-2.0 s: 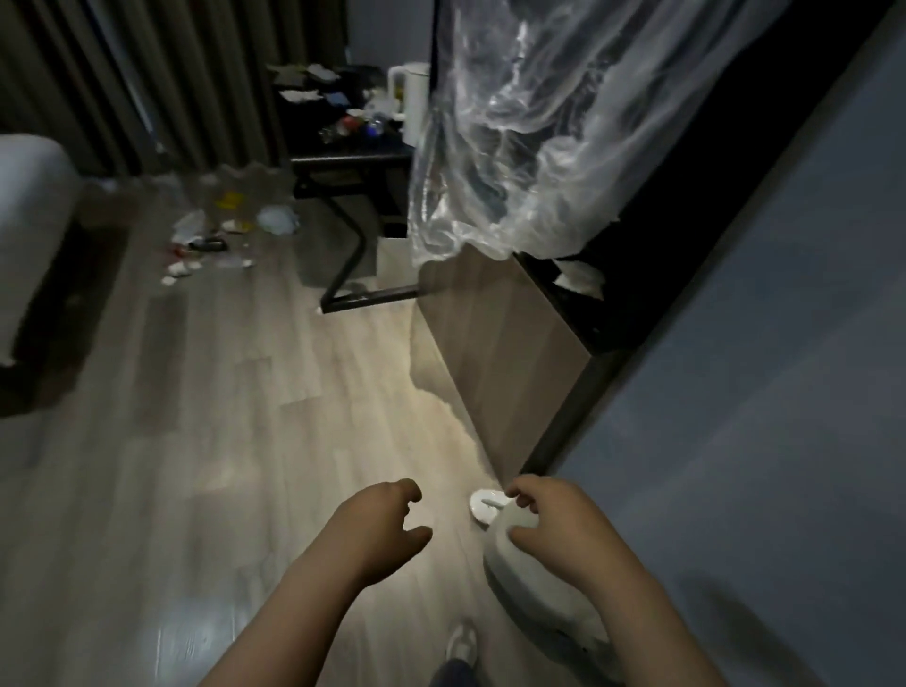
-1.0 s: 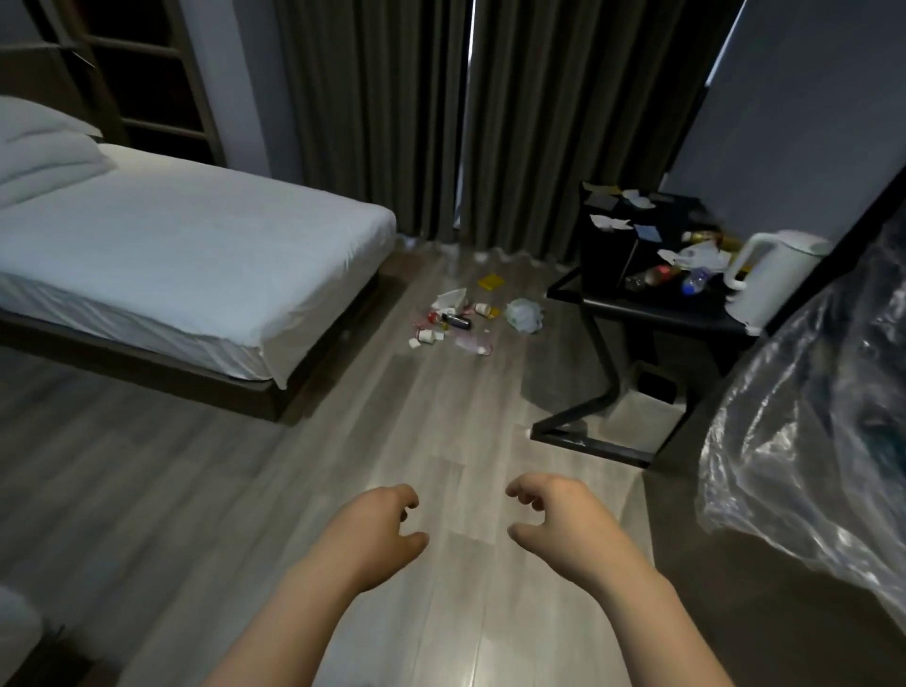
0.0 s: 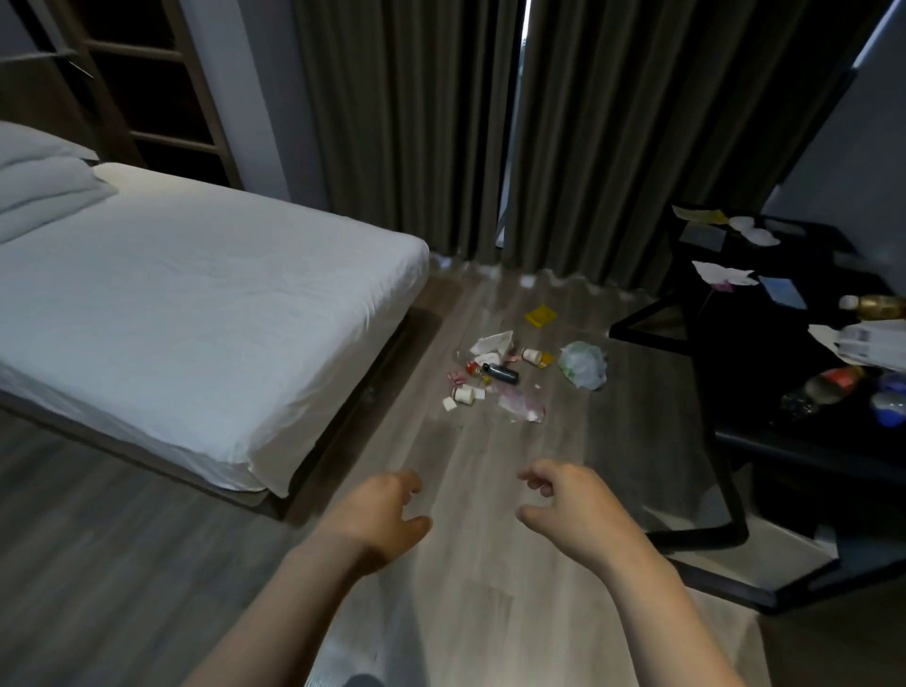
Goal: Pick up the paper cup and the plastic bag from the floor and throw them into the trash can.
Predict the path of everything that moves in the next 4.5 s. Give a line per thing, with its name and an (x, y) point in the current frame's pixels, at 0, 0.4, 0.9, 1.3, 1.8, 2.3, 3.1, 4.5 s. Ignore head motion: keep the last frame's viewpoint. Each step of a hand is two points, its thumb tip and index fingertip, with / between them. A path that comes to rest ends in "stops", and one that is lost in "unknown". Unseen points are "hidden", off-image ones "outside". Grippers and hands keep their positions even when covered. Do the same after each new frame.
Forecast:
translucent pinkish plastic bag: (521, 405) (521, 405) (521, 405) (521, 405) (521, 405) (521, 405) (505, 401) (502, 412)
left hand: (437, 511)/(428, 477) (439, 377)/(437, 361) (457, 290)/(455, 285) (497, 268)/(493, 265) (498, 289)/(494, 284) (479, 359)/(477, 352) (469, 397)/(477, 380) (459, 403)/(458, 388)
right hand: (516, 507)/(515, 470) (504, 388)/(507, 369) (508, 311)/(512, 303) (546, 271)/(545, 267) (542, 294)/(547, 291) (510, 355)/(514, 351) (500, 401)/(505, 385) (497, 412)/(507, 389)

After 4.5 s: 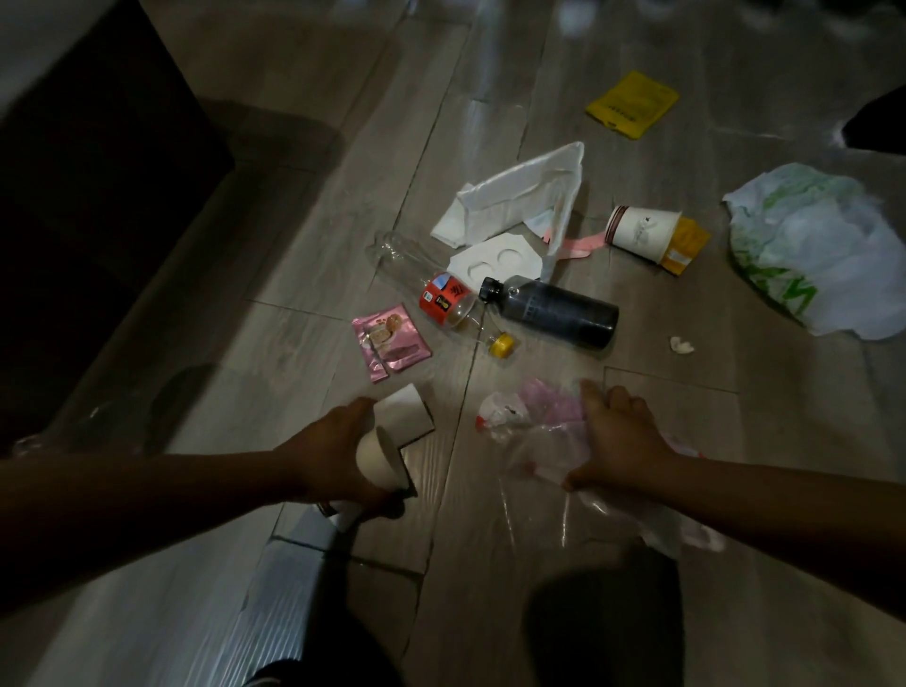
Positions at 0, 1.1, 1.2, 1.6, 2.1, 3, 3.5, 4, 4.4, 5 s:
white paper cup with paper scraps: (371, 465) (343, 448) (351, 406) (389, 358) (400, 365) (409, 382) (426, 426) (425, 421) (442, 404) (459, 381)
translucent pinkish plastic bag: (563, 456) (564, 447) (565, 445) (564, 448) (568, 446) (600, 392) (570, 495) (596, 434) (674, 384) (672, 375)
left hand: (399, 497)/(395, 406) (363, 469)/(352, 398) (369, 426)/(355, 359) (402, 380)/(393, 311) (411, 389)/(404, 317) (441, 394)/(413, 327) (447, 448)/(437, 378) (446, 439)/(434, 373) (465, 420)/(450, 356) (484, 397)/(465, 332)
right hand: (557, 484)/(580, 376) (559, 472)/(571, 394) (561, 471)/(570, 394) (563, 470)/(571, 394) (564, 463)/(567, 398) (599, 404)/(596, 373) (569, 536)/(577, 453) (600, 450)/(621, 362) (695, 399)/(686, 321) (680, 364)/(676, 366)

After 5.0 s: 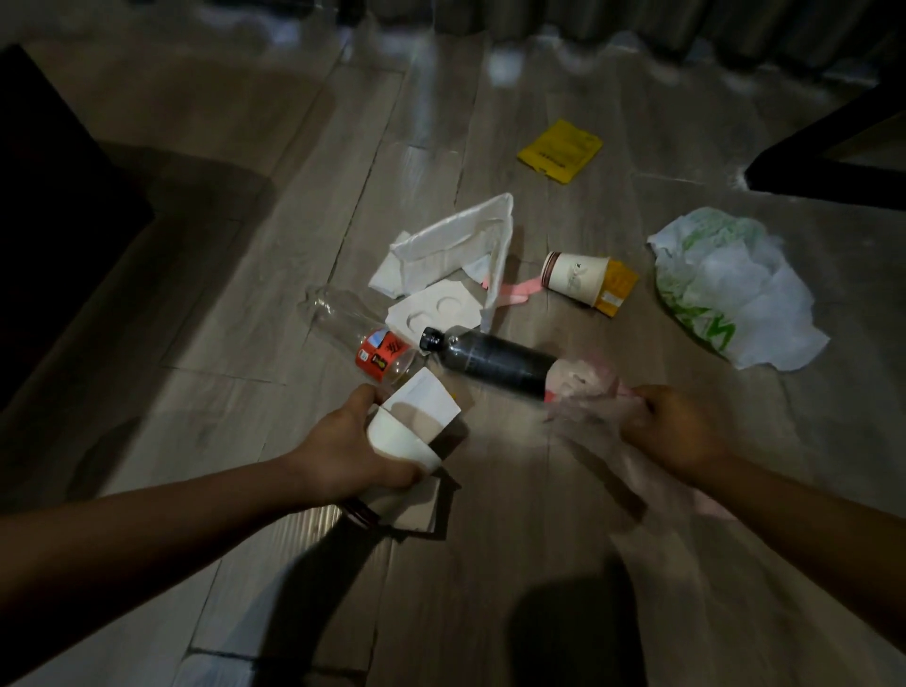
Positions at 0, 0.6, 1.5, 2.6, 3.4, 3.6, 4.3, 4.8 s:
white paper cup with paper scraps: (395, 453) outside hidden hidden hidden hidden hidden hidden
translucent pinkish plastic bag: (612, 421) outside hidden hidden hidden hidden hidden hidden
left hand: (421, 470)/(399, 399) outside unknown
right hand: (616, 413)/(614, 415) outside unknown

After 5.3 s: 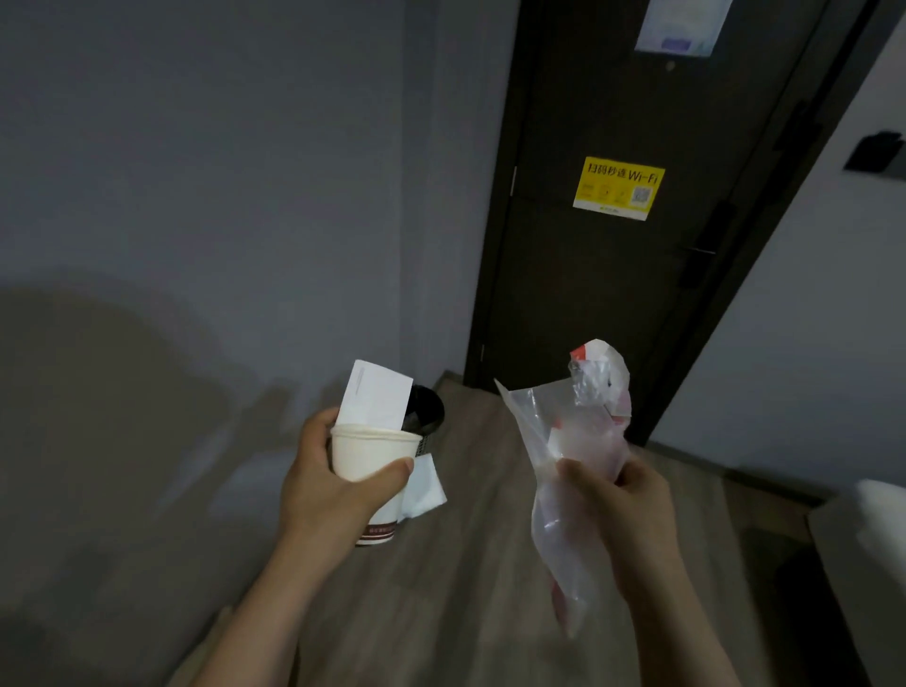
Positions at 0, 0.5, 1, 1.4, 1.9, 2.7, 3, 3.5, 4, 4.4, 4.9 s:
white paper cup with paper scraps: (372, 472) (431, 328) (434, 287) (411, 289) (411, 358) (408, 388) (408, 388) hidden hidden hidden hidden
translucent pinkish plastic bag: (573, 467) (543, 342) (523, 301) (483, 304) (469, 371) (452, 410) (425, 414) (414, 406) (408, 413) stops
left hand: (404, 465)/(354, 413) (444, 330)/(420, 300) (446, 288)/(424, 268) (420, 292)/(404, 280) (419, 360)/(404, 358) (409, 404)/(406, 403) (398, 414)/(396, 412) (388, 407)/(387, 405) (392, 372)/(387, 372) (406, 323)/(400, 326) (387, 290)/(369, 289)
right hand: (562, 463)/(568, 462) (536, 327)/(540, 330) (516, 283)/(520, 283) (475, 285)/(478, 280) (462, 351)/(462, 348) (448, 394)/(448, 388) (426, 395)/(430, 395) (416, 393)/(417, 390) (422, 359)/(420, 360) (434, 310)/(431, 312) (394, 269)/(379, 265)

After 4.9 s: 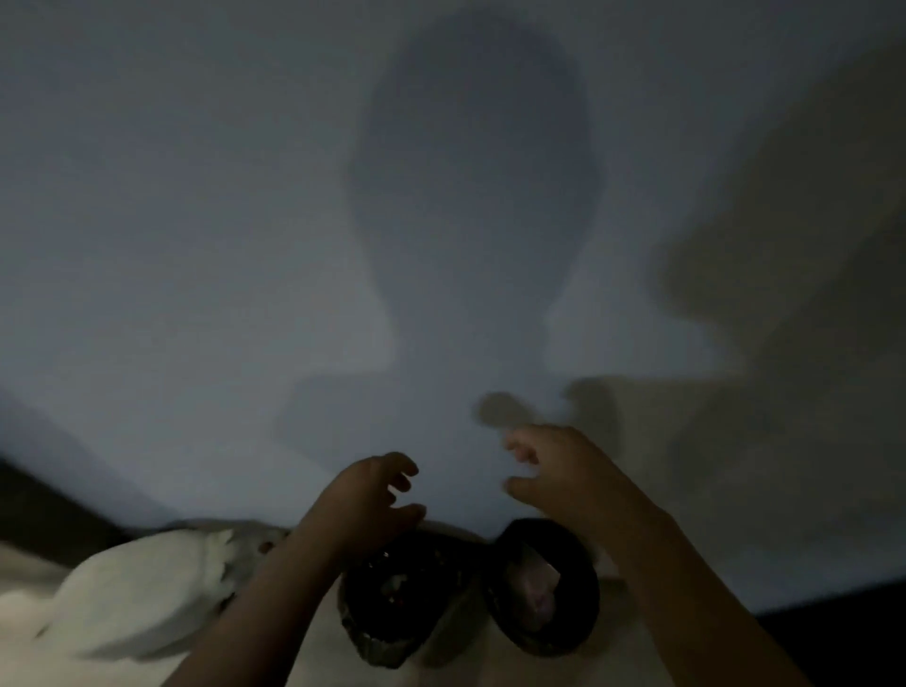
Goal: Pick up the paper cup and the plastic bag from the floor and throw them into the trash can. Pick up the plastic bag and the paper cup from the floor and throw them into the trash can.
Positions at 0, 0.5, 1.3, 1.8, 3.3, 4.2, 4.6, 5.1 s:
left hand: (428, 505)/(422, 465) outside unknown
right hand: (500, 478)/(499, 438) outside unknown

